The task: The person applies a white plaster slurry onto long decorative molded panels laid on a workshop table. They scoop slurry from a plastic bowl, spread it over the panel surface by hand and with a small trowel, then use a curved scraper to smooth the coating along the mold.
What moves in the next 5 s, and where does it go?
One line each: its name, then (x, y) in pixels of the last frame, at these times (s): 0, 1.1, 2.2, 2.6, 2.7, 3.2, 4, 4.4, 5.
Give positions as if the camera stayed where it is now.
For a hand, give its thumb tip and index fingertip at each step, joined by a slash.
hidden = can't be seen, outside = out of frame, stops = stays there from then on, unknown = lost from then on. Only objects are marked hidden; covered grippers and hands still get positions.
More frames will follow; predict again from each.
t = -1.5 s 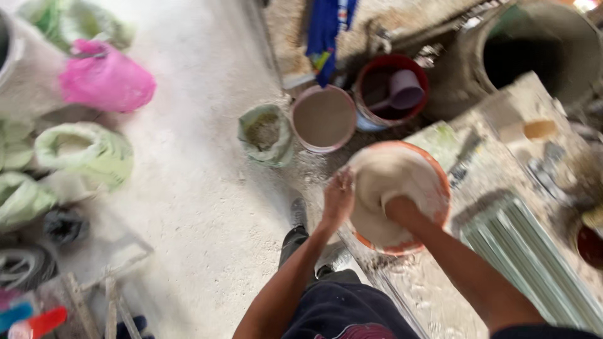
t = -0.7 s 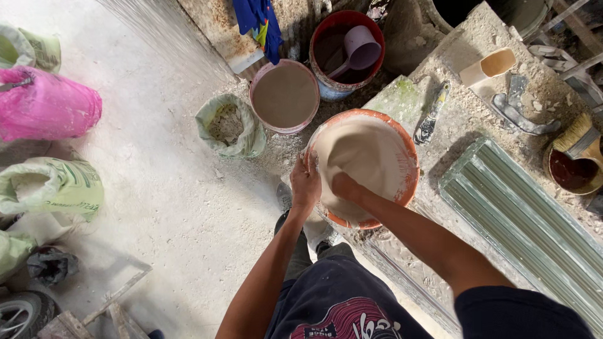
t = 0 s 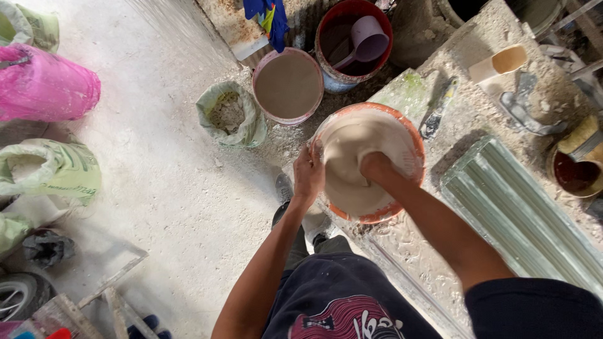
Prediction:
orange plastic bucket: (367, 163) (364, 168) (369, 167) (370, 164) (371, 165) (377, 163) (376, 169) (376, 173) (362, 179)
left hand: (318, 142)/(320, 146) (313, 144)/(315, 145) (314, 141)/(312, 139) (317, 138)/(326, 130) (317, 135)/(325, 126) (328, 138)/(335, 136) (330, 141)/(335, 138) (331, 145)/(333, 145) (325, 155)/(310, 152)
right hand: (354, 174)/(354, 162) (331, 168)/(332, 157) (337, 195)/(334, 184) (356, 151)/(353, 141) (341, 178)/(336, 168) (381, 182)/(378, 171) (355, 190)/(349, 183) (345, 207)/(344, 195) (355, 187)/(357, 175)

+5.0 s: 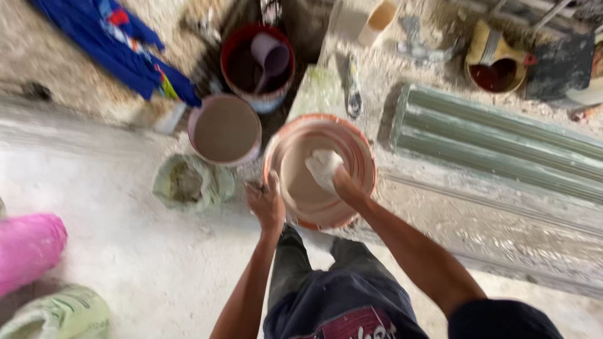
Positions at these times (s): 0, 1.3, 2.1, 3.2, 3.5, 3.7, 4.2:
orange plastic bucket: (320, 170) (333, 155) (330, 157) (475, 195) (531, 212) (568, 223) outside
left hand: (276, 169)/(264, 173) (295, 162)/(286, 164) (307, 170)/(299, 169) (479, 215)/(475, 221) (545, 239)/(545, 240) (584, 251)/(584, 258) outside
right hand: (321, 181)/(317, 169) (368, 146)/(371, 149) (356, 151)/(361, 156) (488, 180)/(488, 185) (536, 197)/(536, 200) (571, 209)/(571, 214) outside

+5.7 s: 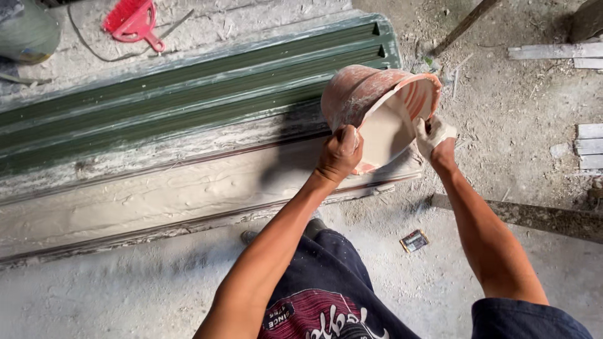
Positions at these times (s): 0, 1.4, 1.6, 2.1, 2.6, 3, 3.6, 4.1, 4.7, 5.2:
orange plastic bucket: (380, 117) (246, 138) (274, 125) (374, 104) (388, 98) (275, 119) (67, 160) outside outside outside
left hand: (358, 133)/(353, 137) (227, 167)/(221, 175) (254, 158)/(248, 164) (354, 130)/(350, 134) (367, 126)/(362, 129) (253, 155)/(247, 164) (51, 206)/(38, 213) outside outside outside
right hand: (418, 120)/(422, 128) (288, 127)/(296, 134) (311, 120)/(316, 124) (412, 109)/(417, 116) (426, 107)/(434, 116) (318, 120)/(327, 124) (121, 142)/(134, 143) outside outside outside

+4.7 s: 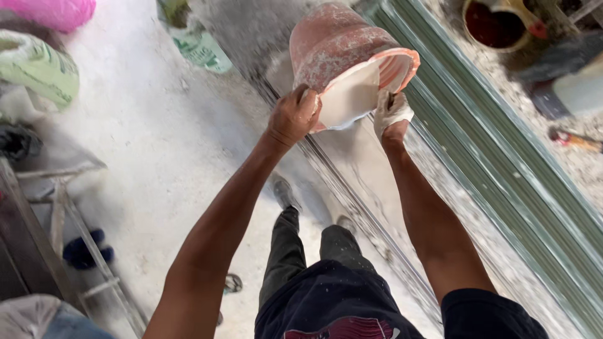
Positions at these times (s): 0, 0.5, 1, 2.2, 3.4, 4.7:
orange plastic bucket: (351, 67) (309, 12) (331, 69) (495, 274) (421, 190) outside
left hand: (320, 99)/(313, 97) (272, 41)/(265, 34) (297, 123)/(294, 121) (439, 274)/(436, 256) (369, 209)/(349, 200) (180, 1)/outside
right hand: (380, 91)/(384, 103) (341, 44)/(342, 56) (358, 105)/(361, 108) (412, 230)/(406, 217) (468, 251)/(458, 245) (294, 36)/(287, 47)

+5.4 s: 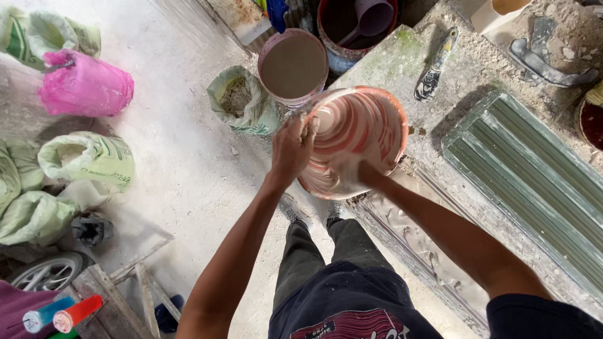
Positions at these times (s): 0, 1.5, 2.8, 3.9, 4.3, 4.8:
orange plastic bucket: (351, 141) (371, 149) (350, 143) (363, 159) (367, 169) (369, 172)
left hand: (312, 120)/(309, 109) (360, 142)/(361, 129) (307, 122)/(303, 116) (335, 134)/(340, 123) (348, 147)/(354, 135) (352, 149)/(360, 135)
right hand: (324, 160)/(316, 154) (347, 141)/(335, 129) (441, 178)/(430, 180) (307, 145)/(310, 120) (329, 165)/(330, 139) (332, 171)/(335, 143)

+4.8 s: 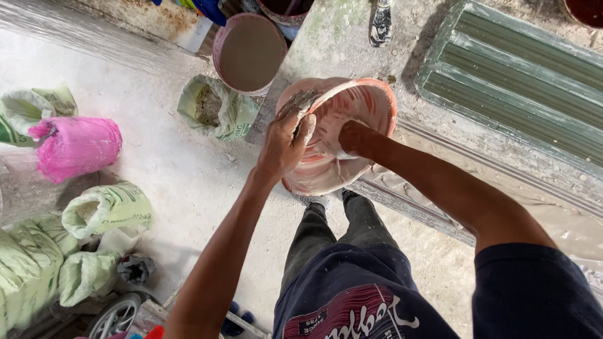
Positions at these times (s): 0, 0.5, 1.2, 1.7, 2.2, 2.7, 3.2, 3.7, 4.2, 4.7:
orange plastic bucket: (336, 134) (341, 138) (339, 123) (336, 135) (333, 120) (331, 114) (329, 110) (307, 121) (312, 125) (328, 132)
left hand: (310, 116)/(314, 98) (322, 128)/(325, 110) (334, 94)/(334, 74) (333, 109)/(332, 96) (320, 105)/(317, 82) (298, 94)/(285, 80) (288, 101)/(278, 91) (247, 115)/(257, 106) (260, 112)/(269, 114) (285, 116)/(287, 102)
right hand: (313, 144)/(306, 113) (324, 139)/(320, 114) (385, 154)/(382, 156) (341, 114)/(341, 105) (324, 153)/(311, 140) (421, 138)/(423, 147) (375, 173)/(372, 175) (359, 151)/(351, 153) (273, 170)/(273, 170) (262, 147)/(264, 148)

